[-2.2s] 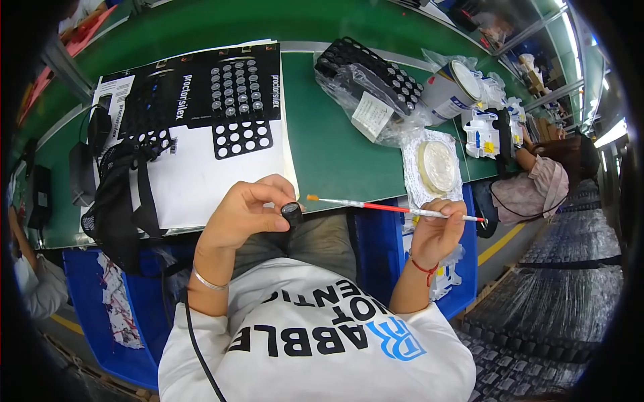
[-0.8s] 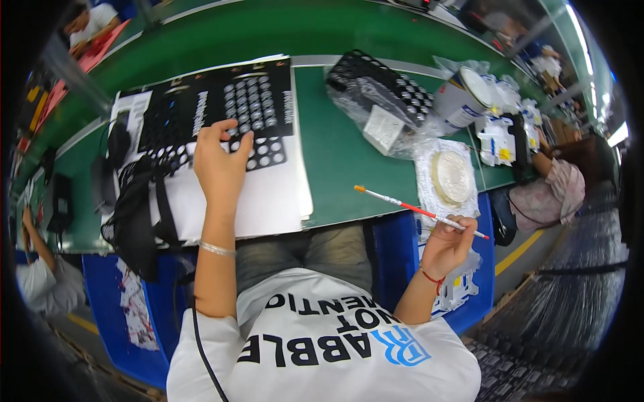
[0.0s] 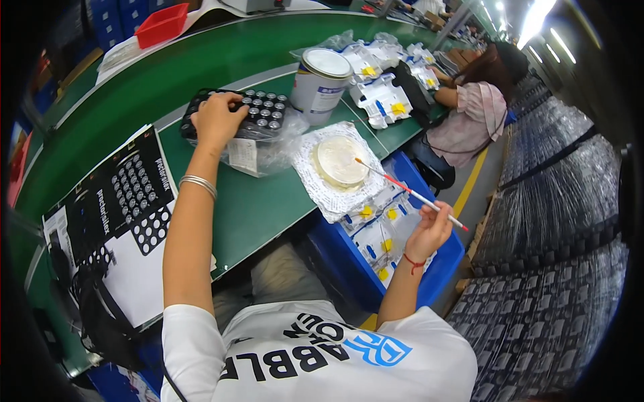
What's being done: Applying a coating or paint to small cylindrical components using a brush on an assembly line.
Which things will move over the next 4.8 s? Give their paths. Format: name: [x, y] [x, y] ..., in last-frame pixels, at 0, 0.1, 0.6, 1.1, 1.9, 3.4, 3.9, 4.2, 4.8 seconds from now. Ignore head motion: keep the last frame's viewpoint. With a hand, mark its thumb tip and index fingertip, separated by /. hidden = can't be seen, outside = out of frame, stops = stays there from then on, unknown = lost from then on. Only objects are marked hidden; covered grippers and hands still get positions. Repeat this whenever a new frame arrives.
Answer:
red and white paintbrush: [411, 192] [414, 189] [407, 189] [379, 189] [283, 240] [293, 211] [301, 210] [303, 209] [307, 204]
small black cylindrical component: [245, 102] [245, 101] [219, 105] [187, 243] [186, 265] [156, 208] stops
left hand: [244, 109]/[238, 100] [244, 107]/[237, 100] [224, 110]/[216, 104] [190, 252]/[183, 244] [179, 268]/[190, 259] [161, 214]/[153, 211] stops
right hand: [449, 208]/[438, 203] [446, 203]/[435, 199] [427, 193]/[418, 193] [439, 204]/[422, 201] [365, 224]/[341, 225] [363, 207]/[346, 207] [370, 206]/[353, 206] [372, 206]/[354, 206] [376, 204]/[360, 203]

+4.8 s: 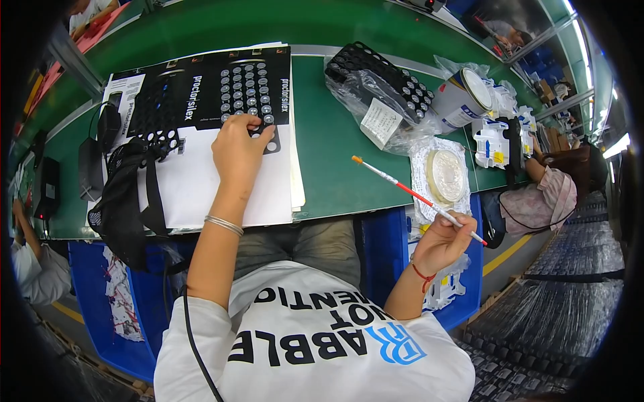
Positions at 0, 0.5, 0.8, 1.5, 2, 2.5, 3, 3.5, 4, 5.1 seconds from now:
red and white paintbrush: [419, 198] [455, 204] [482, 226] [489, 234] [489, 234] [405, 232] [402, 231] [402, 233] [403, 234] [416, 221]
small black cylindrical component: hidden hidden hidden [402, 58] [331, 176] [309, 210] [309, 214] [307, 214] [307, 212] [268, 149]
left hand: [268, 129]/[256, 125] [371, 104]/[368, 95] [393, 76]/[397, 60] [402, 64]/[399, 51] [323, 191]/[321, 175] [305, 221]/[306, 208] [305, 226]/[301, 218] [305, 228]/[301, 216] [305, 225]/[303, 215] [275, 170]/[271, 157]
right hand: [473, 229]/[462, 221] [494, 242]/[483, 232] [507, 261]/[497, 252] [504, 254]/[496, 247] [509, 258]/[499, 250] [478, 241]/[461, 241] [473, 239]/[456, 239] [475, 241]/[457, 241] [478, 243]/[458, 243] [478, 242]/[463, 237]

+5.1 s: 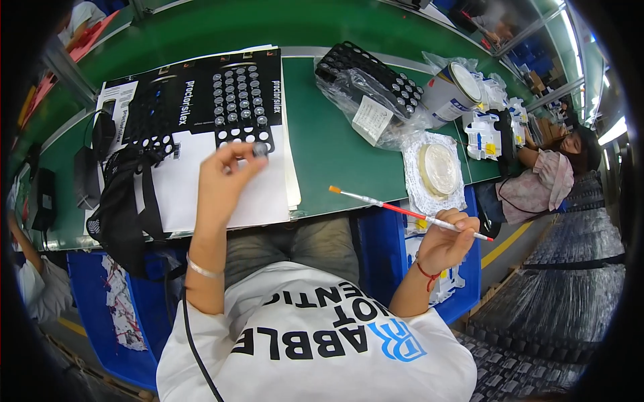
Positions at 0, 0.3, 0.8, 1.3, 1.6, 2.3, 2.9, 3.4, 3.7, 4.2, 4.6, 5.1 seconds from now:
red and white paintbrush: [411, 213] [409, 207] [411, 207] [415, 208] [418, 209] [421, 209] [422, 208] [421, 209] [430, 209] [461, 218] [473, 223] [486, 225]
small black cylindrical component: [260, 150] [247, 127] stops
small black cylindrical component: hidden hidden hidden hidden hidden hidden hidden hidden hidden hidden [387, 87] [373, 102]
left hand: [268, 170]/[263, 158] [250, 136]/[238, 128] [247, 136]/[235, 127] [245, 142]/[238, 133] [244, 141]/[238, 131] [251, 149]/[241, 136] [255, 150]/[245, 137] [255, 151]/[243, 137] [270, 140]/[262, 127] [379, 72]/[379, 64] [386, 95]/[382, 83] [371, 111]/[369, 93]
right hand: [474, 230]/[458, 226] [470, 224]/[454, 223] [472, 225]/[456, 222] [473, 227]/[458, 225] [475, 228]/[460, 225] [476, 229]/[461, 227] [477, 230]/[462, 226] [478, 230]/[464, 226] [482, 233]/[468, 228] [497, 251]/[488, 244] [500, 256]/[492, 247] [499, 237]/[491, 234]

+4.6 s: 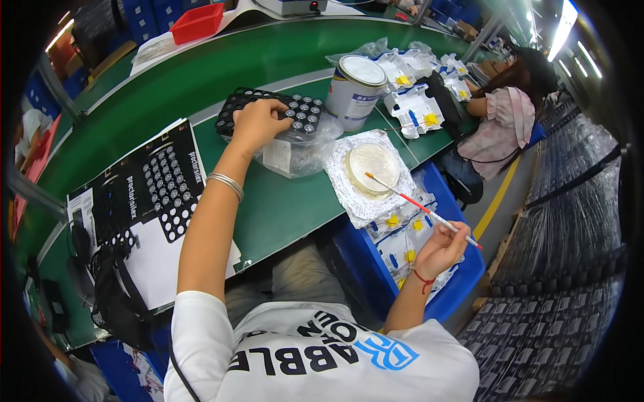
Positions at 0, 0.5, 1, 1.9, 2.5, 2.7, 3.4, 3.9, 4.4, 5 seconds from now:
red and white paintbrush: [424, 209] [441, 205] [443, 198] [334, 237] [330, 234] [329, 242] [337, 217] [341, 214] [343, 213] [357, 208]
small black cylindrical component: [289, 114] [261, 143] [226, 238] [237, 256] [236, 256] [236, 254] [177, 213] [175, 206] stops
left hand: [289, 123]/[284, 112] [263, 152]/[256, 136] [229, 247]/[223, 233] [231, 268]/[231, 255] [229, 266]/[233, 252] [229, 263]/[234, 253] [181, 221]/[173, 216] [177, 216]/[169, 214] [179, 213]/[169, 212] [176, 208]/[166, 205]
right hand: [469, 231]/[455, 226] [459, 212]/[451, 211] [463, 202]/[453, 202] [411, 215]/[392, 221] [402, 221]/[388, 227] [405, 223]/[389, 230] [406, 214]/[391, 215] [407, 213]/[392, 214] [409, 213]/[394, 213] [422, 212]/[406, 211]

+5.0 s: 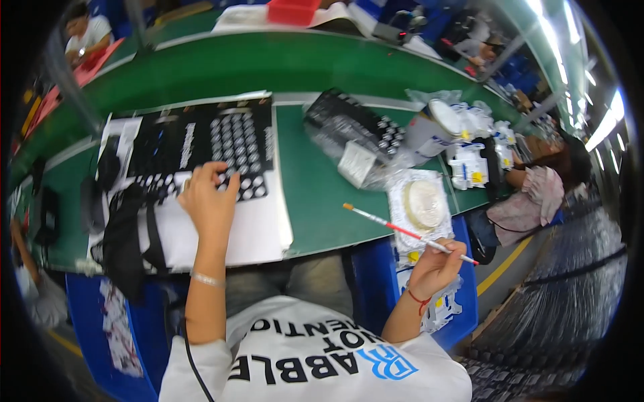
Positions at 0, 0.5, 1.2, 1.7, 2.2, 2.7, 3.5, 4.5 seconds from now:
red and white paintbrush: [411, 234] [454, 247] [458, 252] [462, 253] [473, 255] [467, 249] [399, 230] [359, 239]
small black cylindrical component: hidden hidden hidden hidden [374, 141] [303, 209] [244, 225] [256, 242]
left hand: [235, 178]/[226, 171] [336, 119]/[335, 113] [357, 143]/[358, 134] [370, 157]/[366, 141] [375, 148]/[369, 137] [308, 218]/[301, 205] [242, 236]/[242, 222] [252, 251]/[259, 242]
right hand: [463, 252]/[450, 248] [487, 274]/[475, 270] [485, 278]/[475, 272] [487, 281]/[479, 274] [494, 280]/[485, 273] [477, 255]/[470, 254] [457, 257]/[445, 251] [431, 246]/[411, 243]

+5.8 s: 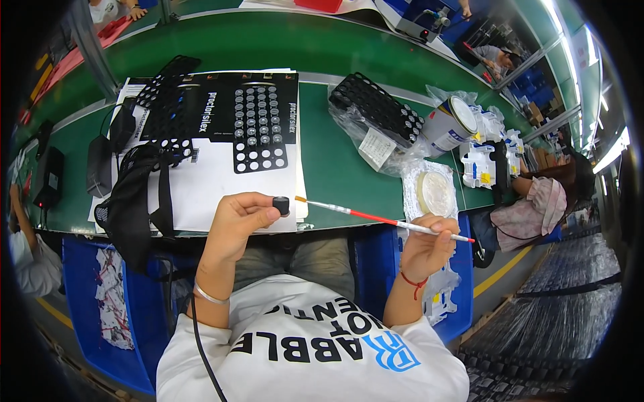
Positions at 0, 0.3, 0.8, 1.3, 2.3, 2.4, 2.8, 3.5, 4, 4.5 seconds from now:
red and white paintbrush: [384, 221] [476, 222] [482, 227] [479, 226] [395, 235] [397, 234] [402, 229] [399, 221] [400, 222] hidden
small black cylindrical component: [281, 205] [270, 206] [266, 208] [282, 213] [305, 215] [305, 215] [300, 211] [238, 144] stops
left hand: [276, 211]/[277, 207] [265, 216]/[264, 204] [264, 213]/[265, 203] [279, 219]/[282, 212] [300, 225]/[303, 214] [301, 222]/[304, 216] [295, 219]/[300, 212] [241, 151]/[231, 144] [239, 152]/[229, 146] [237, 152]/[227, 148]
right hand: [451, 233]/[434, 228] [497, 247]/[488, 239] [495, 227]/[488, 229] [509, 251]/[500, 247] [469, 247]/[449, 242] [468, 245]/[448, 243] [468, 241]/[450, 242] [457, 238]/[443, 235] [455, 237]/[441, 234] unknown

